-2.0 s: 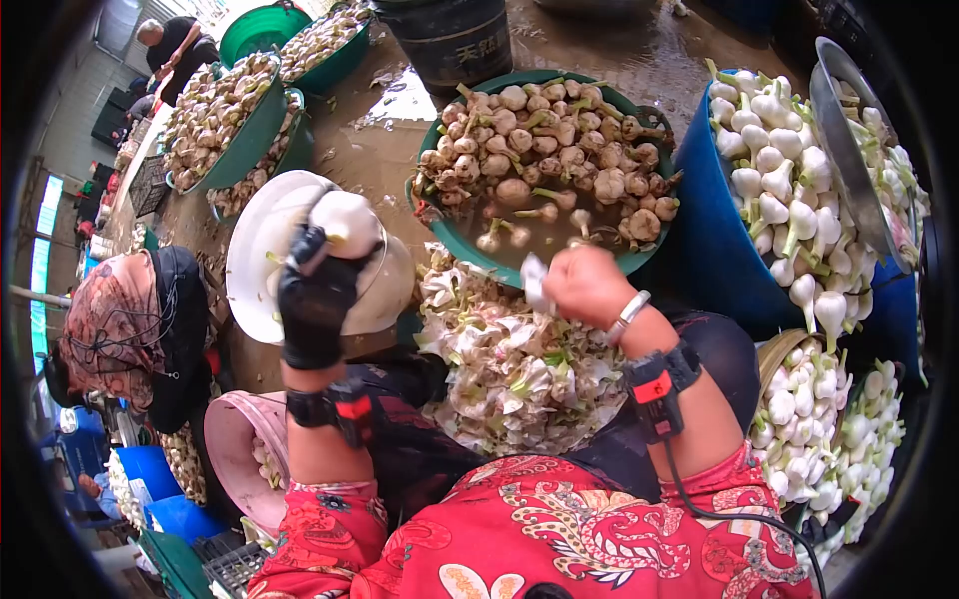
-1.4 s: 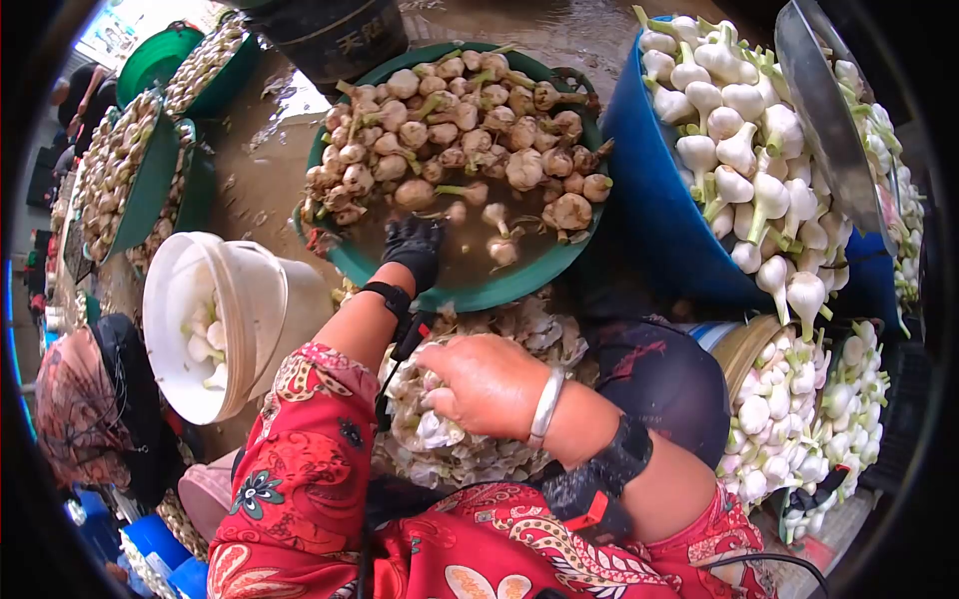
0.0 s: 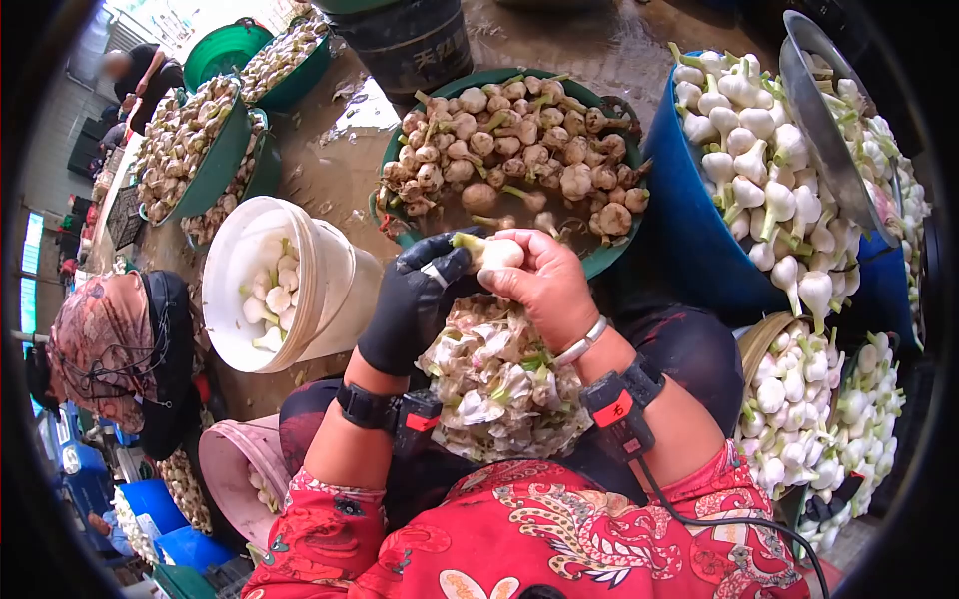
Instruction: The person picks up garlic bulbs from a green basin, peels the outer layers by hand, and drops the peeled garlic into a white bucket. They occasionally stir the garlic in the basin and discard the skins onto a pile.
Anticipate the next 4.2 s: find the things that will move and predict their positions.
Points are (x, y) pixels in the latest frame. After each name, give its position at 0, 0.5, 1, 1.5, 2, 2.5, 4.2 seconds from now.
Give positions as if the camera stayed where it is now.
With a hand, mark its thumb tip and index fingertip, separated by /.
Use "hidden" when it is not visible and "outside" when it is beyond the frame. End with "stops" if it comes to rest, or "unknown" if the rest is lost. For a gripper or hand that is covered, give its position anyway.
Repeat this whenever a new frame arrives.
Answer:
garlic bulb: (501, 258) (492, 258) (477, 319) (484, 278) (444, 243) (408, 236) hidden
left hand: (459, 256)/(474, 241) (462, 253)/(476, 236) (468, 297)/(474, 264) (451, 271)/(458, 255) (401, 238)/(424, 235) (383, 272)/(383, 242) (459, 264)/(461, 237)
right hand: (482, 276)/(492, 240) (478, 285)/(493, 224) (486, 293)/(460, 315) (480, 266)/(474, 260) (486, 356)/(481, 346) (492, 238)/(502, 258) (476, 282)/(490, 221)

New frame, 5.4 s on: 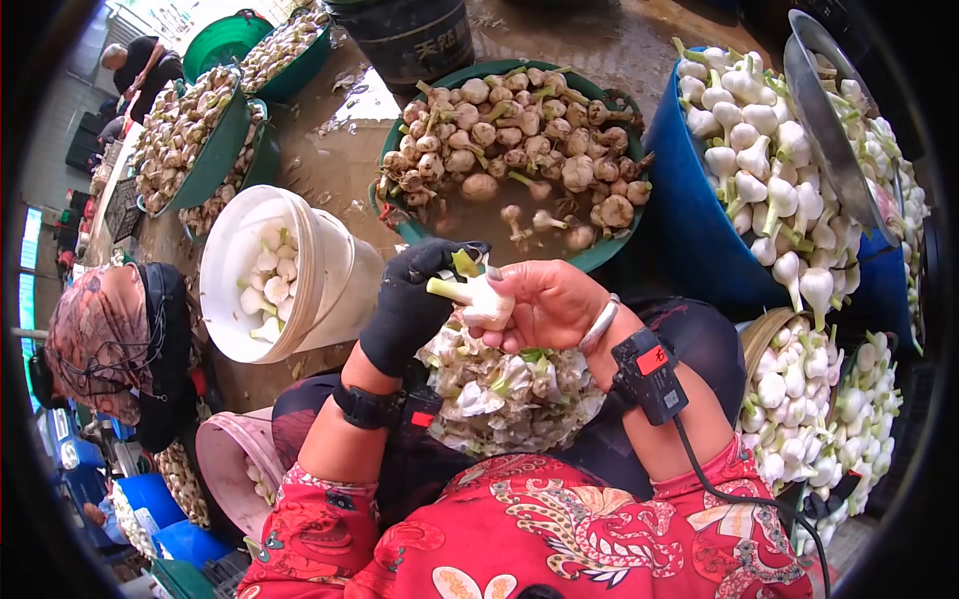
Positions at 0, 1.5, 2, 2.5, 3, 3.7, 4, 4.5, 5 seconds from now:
garlic bulb: (485, 302) (439, 237) hidden hidden hidden hidden hidden hidden hidden
garlic bulb with long stem: (511, 214) (511, 214) (522, 210) (528, 208) (517, 252) (501, 245) (489, 245) (481, 244) (480, 294)
left hand: (465, 284)/(474, 243) (406, 225)/(417, 218) (467, 221)/(466, 201) (522, 225)/(524, 224) (435, 268)/(440, 264) (462, 248)/(478, 235) (463, 248)/(474, 228) (456, 272)/(464, 250) (449, 312)/(463, 286)
right hand: (493, 276)/(468, 297) (483, 341)/(486, 335) (565, 191)/(555, 183) (636, 150)/(623, 145) (515, 243)/(511, 227) (486, 264)/(492, 226) (473, 267)/(481, 225) (475, 257)/(482, 229) (490, 298)/(472, 284)

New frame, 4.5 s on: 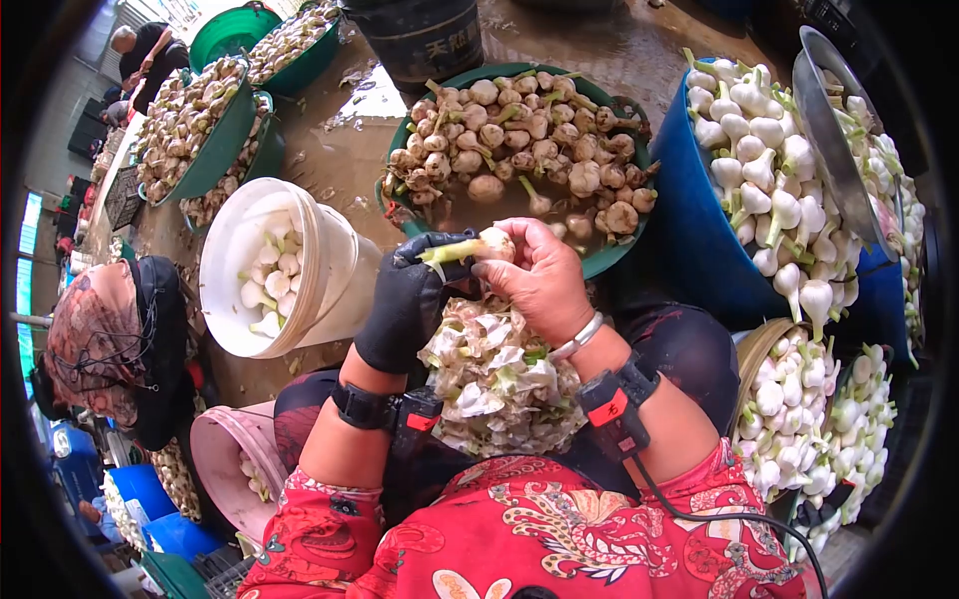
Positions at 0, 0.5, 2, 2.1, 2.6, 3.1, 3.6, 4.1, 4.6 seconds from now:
garlic bulb with long stem: (494, 246) (493, 295) (501, 277) (505, 268) (491, 271) (484, 280) (199, 328) hidden hidden
garlic bulb: (550, 235) (550, 235) (550, 235) (550, 235) (550, 235) (550, 235) (550, 235) (556, 217) (560, 205)
left hand: (468, 273)/(477, 251) (460, 313)/(475, 287) (445, 282)/(452, 260) (474, 307)/(476, 282) (477, 287)/(491, 256) (479, 298)/(489, 259) (202, 348)/(197, 308) (442, 247)/(461, 217) (538, 209)/(541, 204)
right hand: (487, 259)/(494, 230) (502, 299)/(483, 285) (499, 312)/(485, 264) (506, 291)/(494, 248) (506, 285)/(492, 254) (510, 276)/(509, 274) (505, 312)/(511, 315) (602, 227)/(581, 200) (643, 168)/(636, 155)

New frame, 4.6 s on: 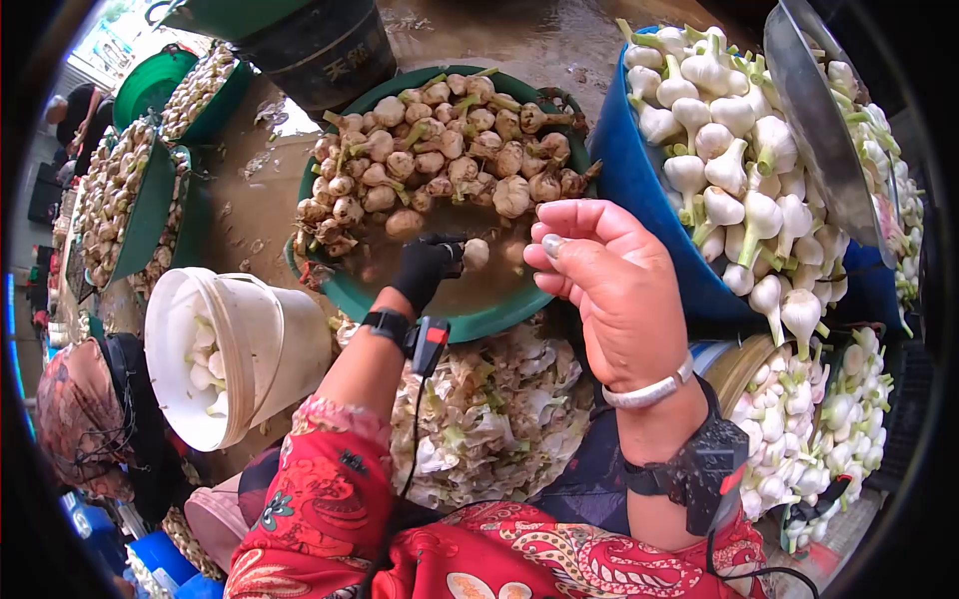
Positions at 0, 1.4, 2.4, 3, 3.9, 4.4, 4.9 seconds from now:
garlic bulb: (475, 253) (378, 454) (361, 500) (350, 461) (159, 517) hidden hidden
garlic bulb with green stem: (456, 263) (456, 263) (456, 263) (456, 263) (456, 263) (456, 263) (444, 289)
left hand: (457, 250)/(462, 242) (362, 373)/(373, 353) (361, 386)/(372, 363) (343, 408)/(350, 373) (151, 501)/(150, 501) (436, 307)/(442, 261) (418, 309)/(419, 301)
right hand: (550, 242)/(543, 214) (401, 381)/(390, 387) (400, 434)/(386, 416) (397, 356)/(397, 340) (458, 314)/(450, 270) (566, 240)/(549, 231) (461, 325)/(463, 248)

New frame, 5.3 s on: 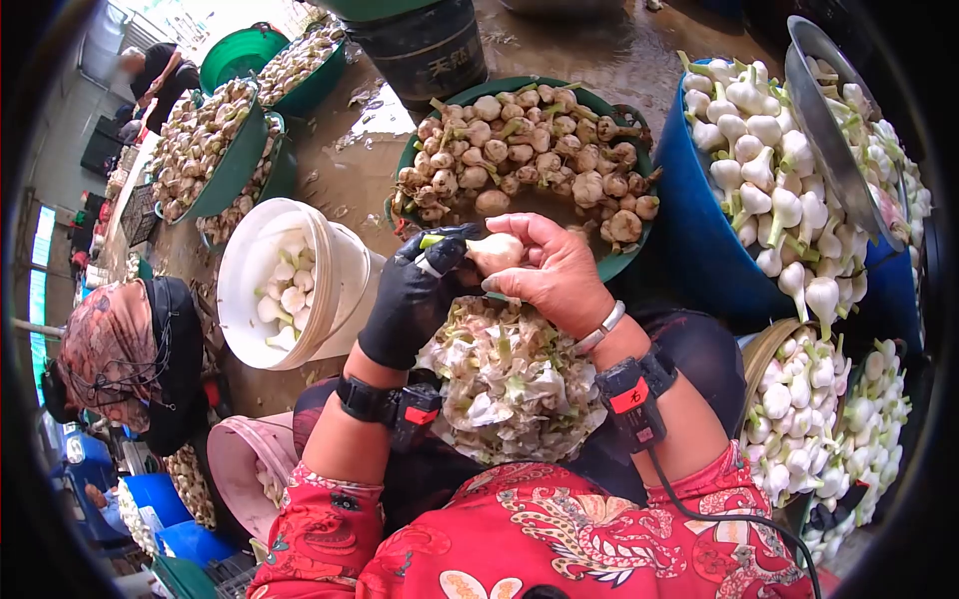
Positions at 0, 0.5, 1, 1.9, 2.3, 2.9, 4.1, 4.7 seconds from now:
garlic bulb with green stem: (499, 253) (506, 255) (509, 280) (462, 256) hidden hidden hidden hidden
garlic bulb: hidden hidden hidden (561, 254) (561, 254) (561, 254) (509, 256) (505, 261)
left hand: (451, 244)/(472, 232) (464, 249)/(477, 232) (468, 274)/(475, 256) (437, 251)/(454, 233) (319, 227)/(317, 201) (584, 252)/(581, 244) (481, 229)/(499, 223) (463, 241)/(477, 222)
right hand: (490, 282)/(488, 223) (502, 248)/(493, 232) (508, 247)/(497, 275) (500, 366)/(497, 352) (636, 167)/(612, 165) (708, 154)/(687, 143) (510, 272)/(509, 221) (509, 241)/(499, 229)

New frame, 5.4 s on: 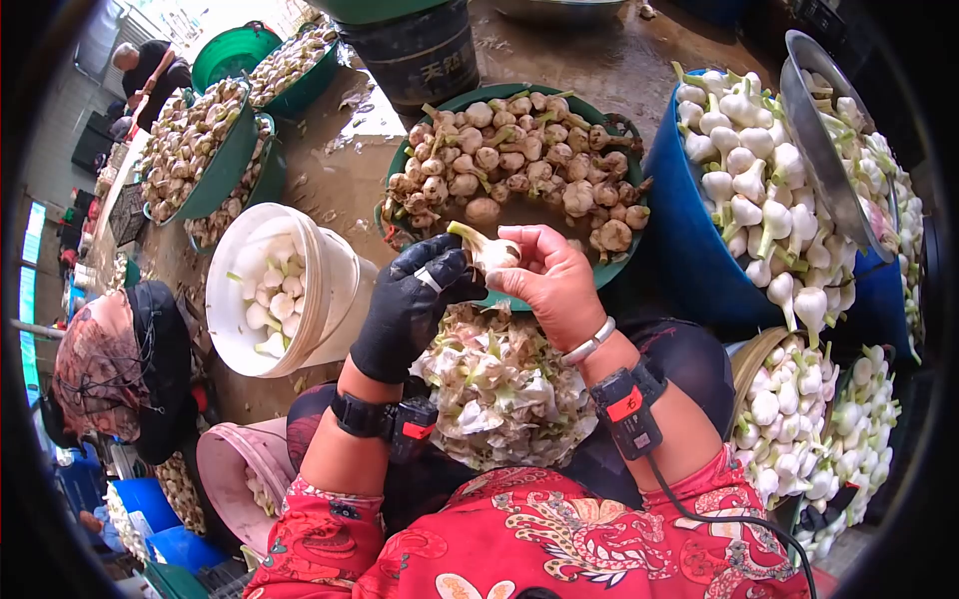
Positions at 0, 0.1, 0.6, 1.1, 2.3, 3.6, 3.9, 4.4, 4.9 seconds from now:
garlic bulb: (498, 258) (495, 260) (497, 257) (490, 280) (453, 248) hidden hidden hidden hidden
garlic bulb: (572, 247) (572, 247) (572, 247) (572, 247) (572, 247) (572, 247) (563, 244) (541, 236) (501, 255)
left hand: (451, 256)/(472, 245) (453, 254)/(470, 243) (456, 282)/(462, 267) (454, 291)/(460, 266) (427, 265)/(442, 251) (498, 287)/(509, 254) (584, 259)/(585, 246) (523, 227)/(533, 219) (460, 254)/(472, 230)
right hand: (493, 272)/(498, 238) (486, 279)/(492, 242) (498, 249)/(487, 233) (481, 276)/(475, 252) (541, 242)/(523, 227) (640, 197)/(617, 176) (688, 168)/(669, 159) (537, 259)/(555, 203) (498, 265)/(497, 223)

